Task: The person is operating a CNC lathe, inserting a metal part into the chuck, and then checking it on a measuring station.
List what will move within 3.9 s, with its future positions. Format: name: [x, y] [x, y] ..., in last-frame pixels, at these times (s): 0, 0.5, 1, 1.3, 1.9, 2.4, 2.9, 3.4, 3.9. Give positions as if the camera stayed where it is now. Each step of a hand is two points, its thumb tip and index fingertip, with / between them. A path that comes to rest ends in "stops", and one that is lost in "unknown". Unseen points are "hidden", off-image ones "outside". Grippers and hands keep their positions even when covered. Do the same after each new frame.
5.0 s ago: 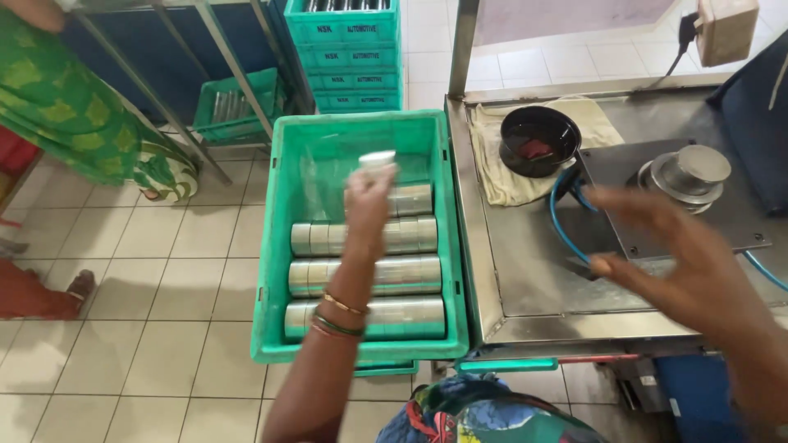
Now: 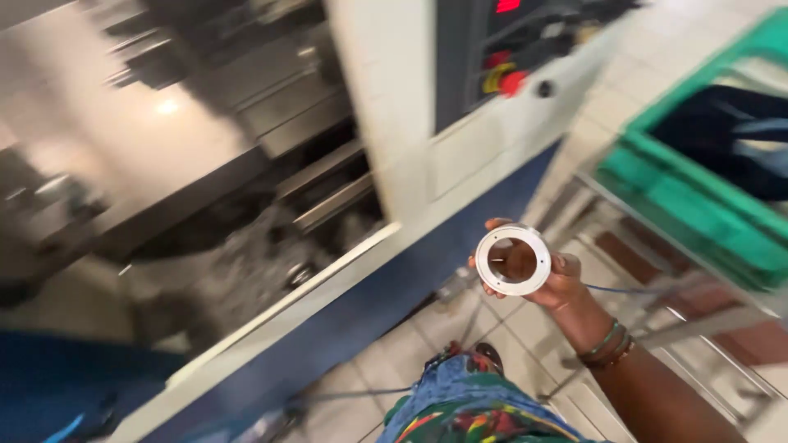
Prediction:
thick steel ring blank: [512, 260] [269, 277] [117, 225] outside outside outside outside [30, 170] [12, 181]
shiny thin steel ring: hidden [27, 223] [27, 223] [27, 223] [23, 220] [20, 219] [21, 222] [96, 220] [81, 223]
black air blow gun: hidden hidden [99, 367] outside [9, 281] [28, 284] [29, 264] [70, 248] [74, 250]
right hand: [567, 254]/[488, 223] [284, 271]/[255, 258] [113, 207]/[109, 224] outside outside outside outside [25, 143]/[22, 178] [7, 156]/[4, 182]

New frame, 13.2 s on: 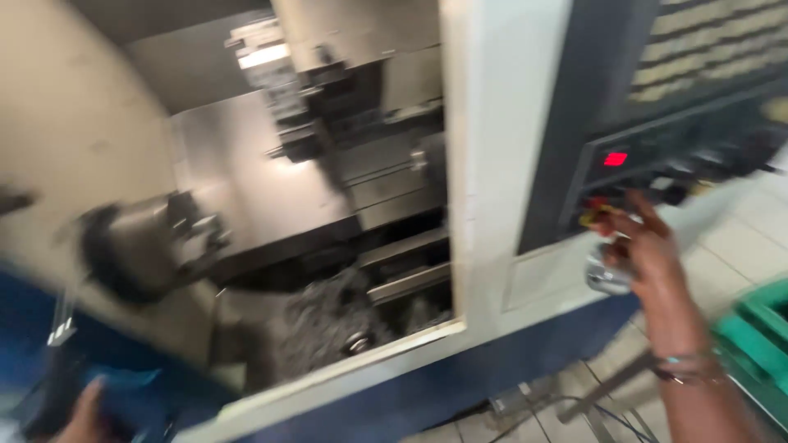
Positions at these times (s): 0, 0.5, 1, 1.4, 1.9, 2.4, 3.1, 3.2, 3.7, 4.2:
shiny thin steel ring: [608, 272] hidden hidden hidden outside outside outside outside outside outside
black air blow gun: [57, 388] [76, 368] [220, 427] outside outside [390, 393] outside outside outside outside
blue sliding lathe door with window: [92, 369] outside outside outside stops
left hand: [139, 365]/[126, 357] [113, 374]/[82, 372] [179, 438]/[232, 380] outside outside/[247, 436] outside/[295, 415] [259, 406]/[270, 427] [254, 418]/[257, 433] outside/[268, 437] outside/[283, 442]
right hand: [614, 219]/[631, 193] [515, 291]/[513, 286] [371, 396]/[362, 417] outside outside outside/[397, 409] outside outside outside outside

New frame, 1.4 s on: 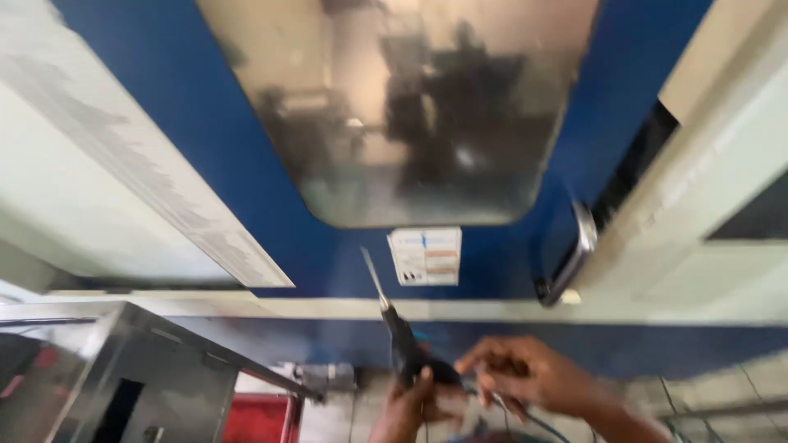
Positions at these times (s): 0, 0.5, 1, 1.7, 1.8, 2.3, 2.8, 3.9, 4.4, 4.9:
shiny thin steel ring: hidden [449, 393] [448, 385] [424, 339] [432, 339] [418, 365] [418, 367] [412, 354] [409, 365] [399, 362]
black air blow gun: [406, 347] [427, 322] [574, 339] [583, 425] [593, 416] [580, 404] [572, 411] [606, 419] [595, 432] [592, 415]
left hand: [428, 372]/[423, 348] [470, 362]/[439, 318] [462, 326]/[494, 318] [433, 301]/[438, 322] [435, 308]/[433, 321] [430, 325]/[447, 328] [441, 332]/[457, 337] [418, 325]/[414, 319] [427, 328]/[442, 327] [404, 323]/[419, 323]
right hand: [483, 376]/[461, 367] [480, 399]/[470, 385] [579, 391]/[570, 357] outside/[603, 439] outside/[624, 441] outside/[599, 422] outside/[595, 432] outside outside outside

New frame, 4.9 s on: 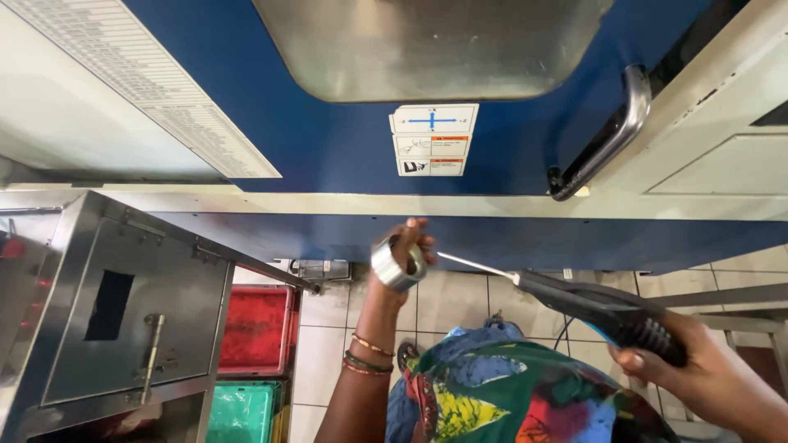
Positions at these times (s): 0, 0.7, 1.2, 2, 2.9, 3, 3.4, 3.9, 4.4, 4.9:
shiny thin steel ring: [399, 263] [403, 245] [408, 247] [405, 241] [398, 242] [398, 249] [399, 247] [389, 244] [388, 242] [404, 241]
black air blow gun: [593, 313] [557, 317] [545, 318] [549, 313] [550, 310] [552, 306] [543, 314] [544, 312] [556, 316] [547, 311]
left hand: [405, 225]/[420, 225] [408, 250]/[401, 239] [416, 249]/[407, 241] [410, 243]/[404, 233] [408, 244]/[398, 237] [401, 247]/[397, 237] [405, 248]/[399, 238] [391, 242]/[386, 231] [397, 243]/[387, 232] [415, 247]/[405, 237]
right hand: [616, 352]/[632, 349] [571, 361]/[577, 332] [553, 356]/[571, 308] [568, 357]/[578, 304] [568, 360]/[570, 314] [566, 352]/[575, 309] [552, 357]/[567, 326] [557, 355]/[568, 297] [574, 360]/[578, 314] [560, 355]/[570, 320]

